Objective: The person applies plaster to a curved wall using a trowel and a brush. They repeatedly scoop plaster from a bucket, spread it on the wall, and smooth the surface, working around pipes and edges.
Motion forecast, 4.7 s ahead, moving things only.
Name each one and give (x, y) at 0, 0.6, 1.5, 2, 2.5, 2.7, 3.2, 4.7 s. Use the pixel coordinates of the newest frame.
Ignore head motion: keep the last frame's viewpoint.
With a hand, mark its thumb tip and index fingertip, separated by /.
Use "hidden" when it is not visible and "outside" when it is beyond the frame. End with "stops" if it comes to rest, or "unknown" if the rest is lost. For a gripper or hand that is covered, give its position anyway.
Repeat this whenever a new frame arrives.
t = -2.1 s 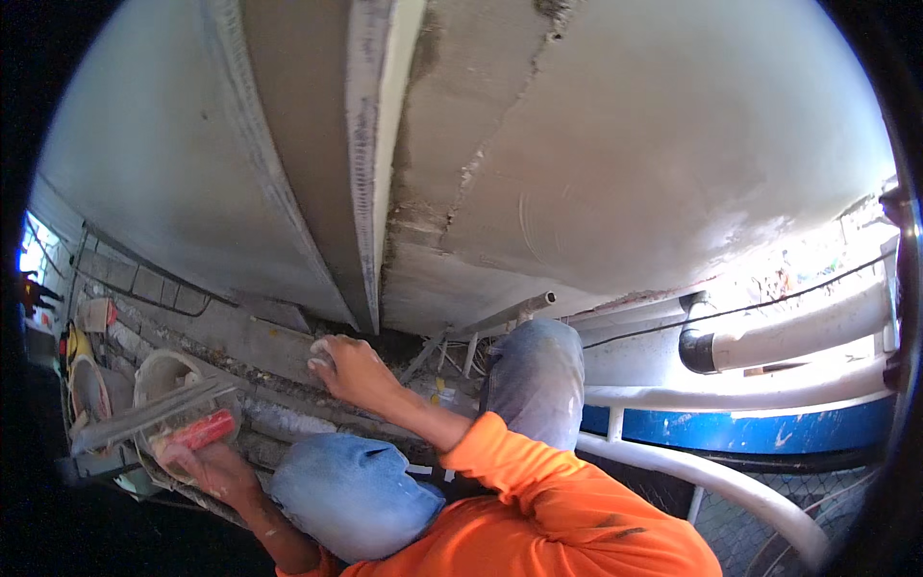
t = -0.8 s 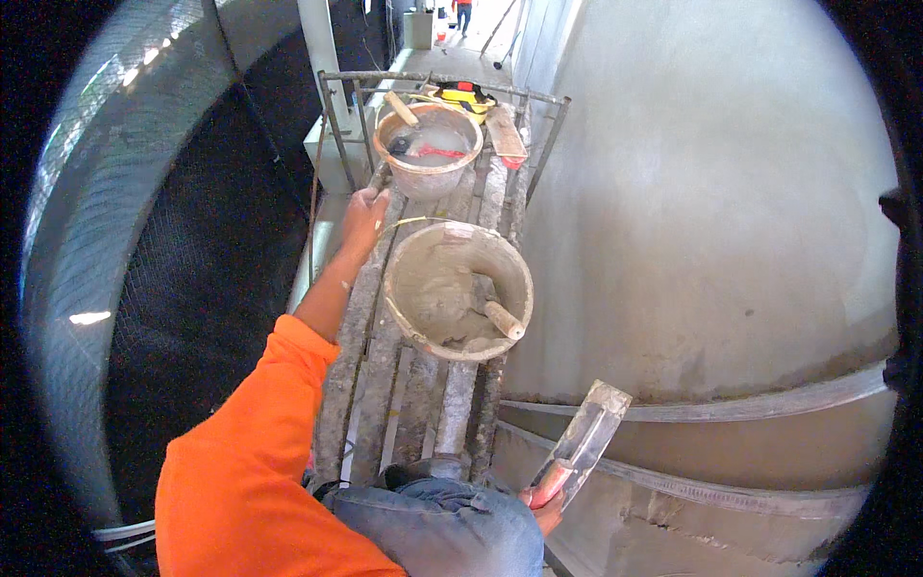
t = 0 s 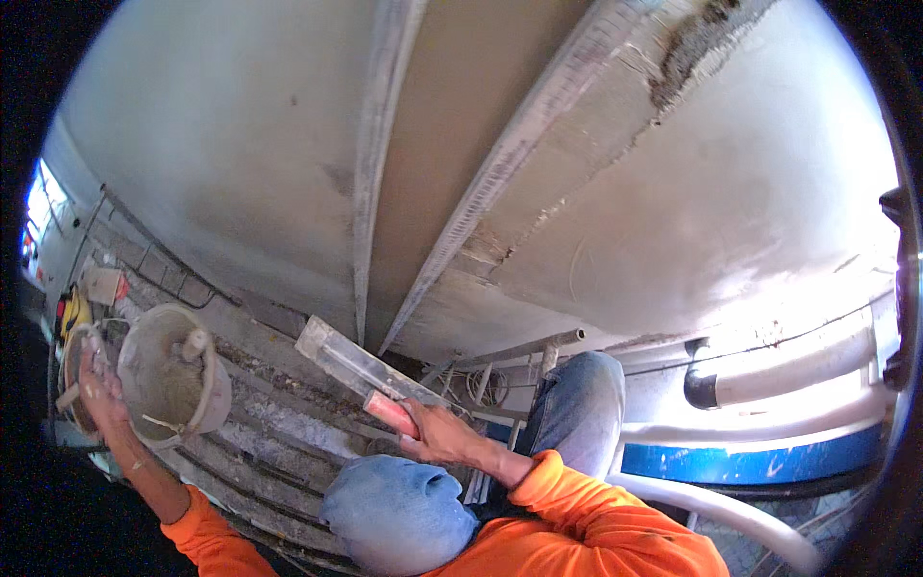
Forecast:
steel finishing trowel with red handle: (372, 381) (375, 365) (402, 371) (405, 370) (414, 362) (424, 360) (465, 376) (441, 318)
red-handled paintbrush with black bristles: hidden hidden (105, 368) (112, 387) (144, 435) (165, 457) hidden (269, 462)
orange bucket of water: (81, 378) (81, 376) (97, 363) (103, 378) (133, 431) (154, 452) hidden (270, 471)
left hand: (81, 346)/(85, 336) (90, 351)/(89, 338) (108, 393)/(111, 388) (114, 418)/(117, 415) (161, 465)/(157, 465) (196, 486)/(193, 490) (309, 432)/(304, 429) (235, 524)/(214, 523)
right hand: (404, 442)/(407, 408) (413, 430)/(410, 398) (425, 422)/(430, 393) (440, 422)/(443, 391) (465, 434)/(462, 405) (485, 435)/(479, 405) (496, 433)/(483, 399) (503, 362)/(499, 334)

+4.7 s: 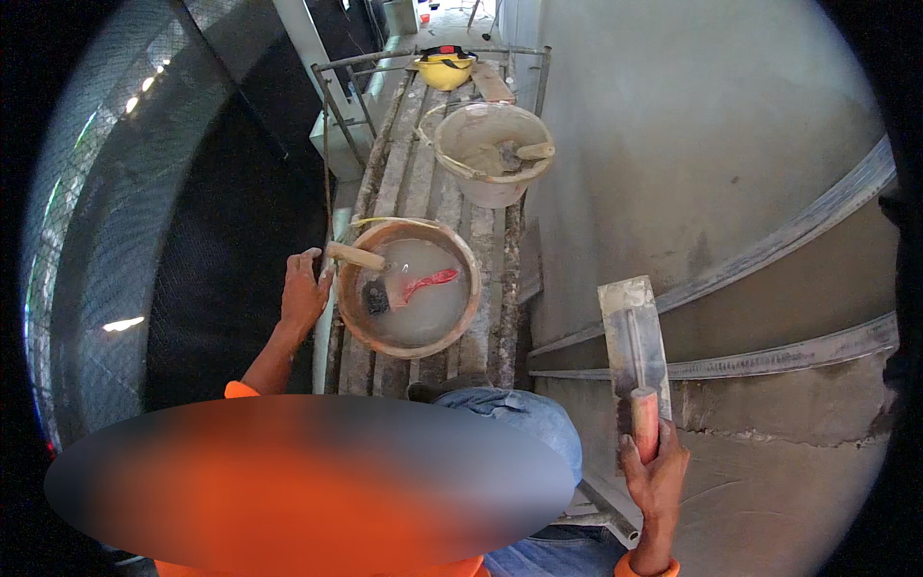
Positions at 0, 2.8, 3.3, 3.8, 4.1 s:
steel finishing trowel with red handle: (637, 368) (601, 343) outside hidden hidden
red-handled paintbrush with black bristles: (404, 288) hidden hidden hidden (830, 491)
right hand: (629, 441)/(647, 425) (626, 376)/(614, 380) outside unknown

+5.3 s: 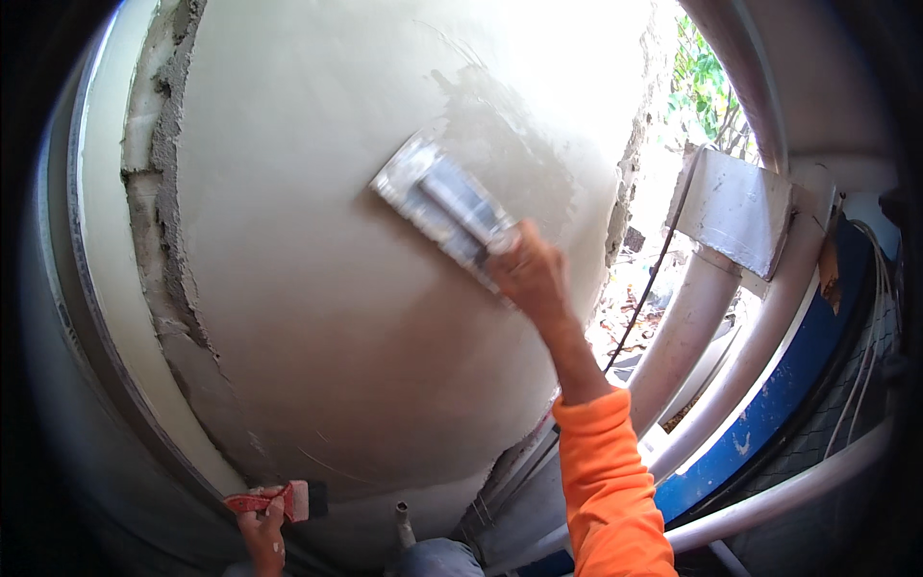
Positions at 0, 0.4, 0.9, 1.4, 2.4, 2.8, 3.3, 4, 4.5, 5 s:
steel finishing trowel with red handle: (450, 213) (554, 257) (340, 342) (541, 356) (541, 349) (522, 260) (491, 311) (390, 293) (441, 281) (504, 241)
red-handled paintbrush with black bristles: (281, 502) (272, 508) (258, 474) (597, 225) (568, 244) (266, 244) (274, 514) (290, 527) (288, 517) (284, 516)
left hand: (278, 500)/(274, 494) (271, 508)/(269, 501) (243, 469)/(241, 460) (601, 224)/(597, 214) (559, 249)/(556, 236) (256, 263)/(245, 239) (265, 514)/(258, 508) (283, 522)/(276, 516) (279, 517)/(276, 513) (273, 514)/(271, 510)
right hand: (500, 249)/(516, 247) (555, 263)/(560, 269) (395, 362)/(415, 359) (537, 384)/(540, 394) (531, 365)/(535, 374) (528, 275)/(530, 282) (501, 336)/(508, 340) (450, 324)/(464, 306) (502, 308)/(503, 292) (508, 266)/(513, 274)

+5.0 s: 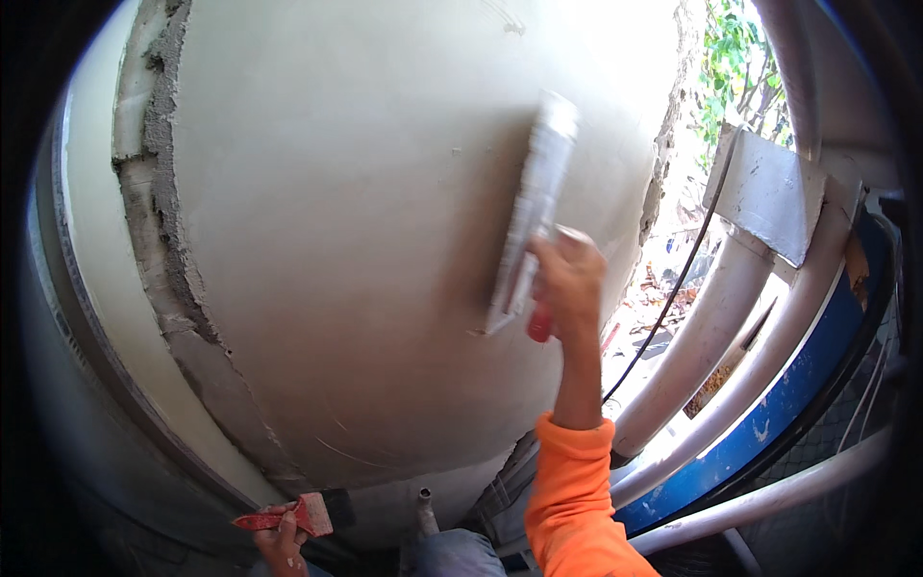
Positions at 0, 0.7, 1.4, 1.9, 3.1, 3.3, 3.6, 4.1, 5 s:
steel finishing trowel with red handle: (532, 216) (560, 278) (526, 441) (508, 494) (267, 541) (250, 555) (273, 562) (277, 561) (261, 548)
red-handled paintbrush with black bristles: (298, 515) (300, 514) (292, 513) (279, 512) hidden hidden hidden hidden hidden
left hand: (287, 514)/(284, 508) (285, 514)/(282, 508) (276, 514)/(272, 507) (259, 513)/(253, 505) unknown
right hand: (537, 244)/(542, 253) (558, 292)/(563, 301) (521, 453)/(523, 454) (520, 491)/(506, 489) (305, 536)/(290, 511) (272, 545)/(253, 520) (287, 551)/(271, 530) (290, 552)/(283, 531) (271, 544)/(262, 515)

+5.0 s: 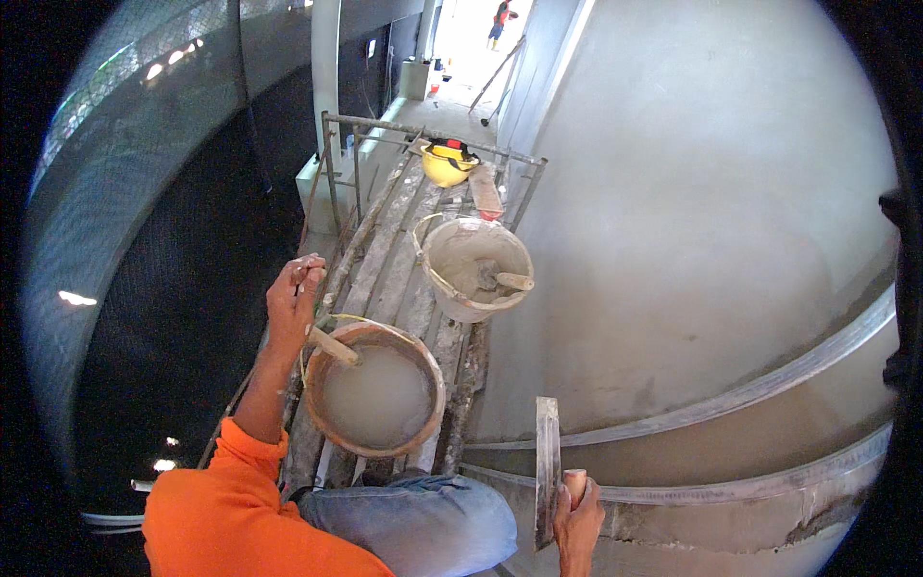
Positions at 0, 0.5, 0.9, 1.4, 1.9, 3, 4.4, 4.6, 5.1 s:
steel finishing trowel with red handle: (549, 473) (536, 455) (525, 379) (528, 421) (543, 434) (520, 383) (509, 354) (508, 355) (504, 363)
red-handled paintbrush with black bristles: (303, 274) (277, 292) (281, 294) (417, 233) (415, 239) (433, 237) (438, 244) stops
left hand: (314, 271)/(318, 264) (288, 293)/(283, 283) (298, 295)/(292, 289) (434, 236)/(412, 253) (428, 245)/(417, 253) (442, 240)/(440, 237) (447, 247)/(442, 244) (447, 248)/(440, 243) (447, 253)/(444, 251)
right hand: (560, 492)/(589, 481) (554, 461)/(545, 471) (545, 383)/(536, 390) (549, 424)/(551, 430) (564, 441)/(561, 444) (542, 379)/(540, 394) (524, 330)/(536, 345) (523, 337)/(537, 343) (515, 344)/(523, 360)

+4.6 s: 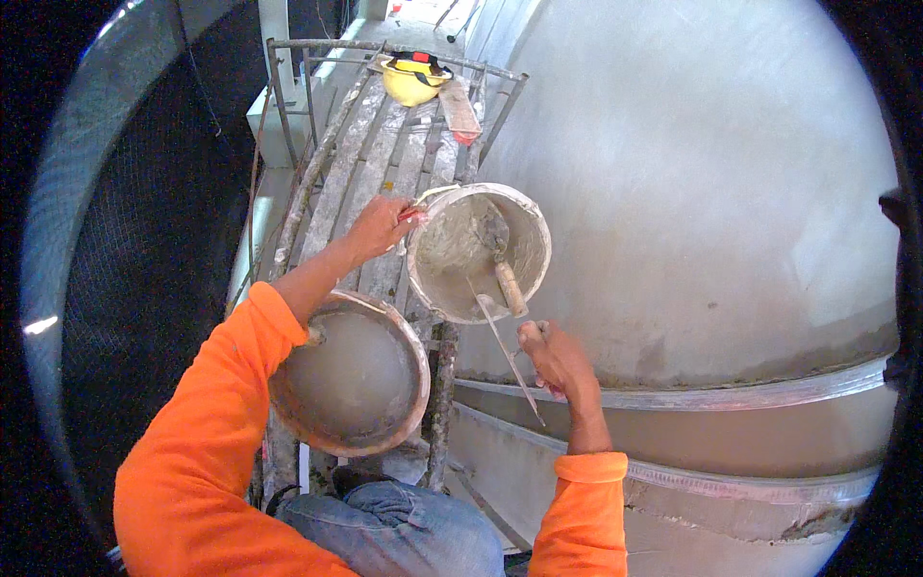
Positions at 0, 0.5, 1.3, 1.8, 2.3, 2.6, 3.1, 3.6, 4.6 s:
steel finishing trowel with red handle: (506, 351) (502, 360) (540, 400) (689, 547) outside outside outside outside outside
red-handled paintbrush with black bristles: (411, 213) (410, 219) (383, 203) (352, 194) (459, 309) outside (625, 570) (616, 554) (608, 548)
white bucket of plaster: (479, 252) (477, 261) (465, 229) (441, 234) stops
left hand: (422, 217)/(413, 208) (423, 225)/(418, 219) (397, 208)/(392, 206) (363, 191)/(348, 199) (495, 272)/(511, 244) outside/(657, 568) outside/(622, 569) (616, 567)/(612, 553) (608, 560)/(606, 549)
right hand: (524, 333)/(538, 332) (515, 341)/(522, 351) (547, 422)/(532, 416) (658, 539)/(653, 521) outside outside outside outside outside

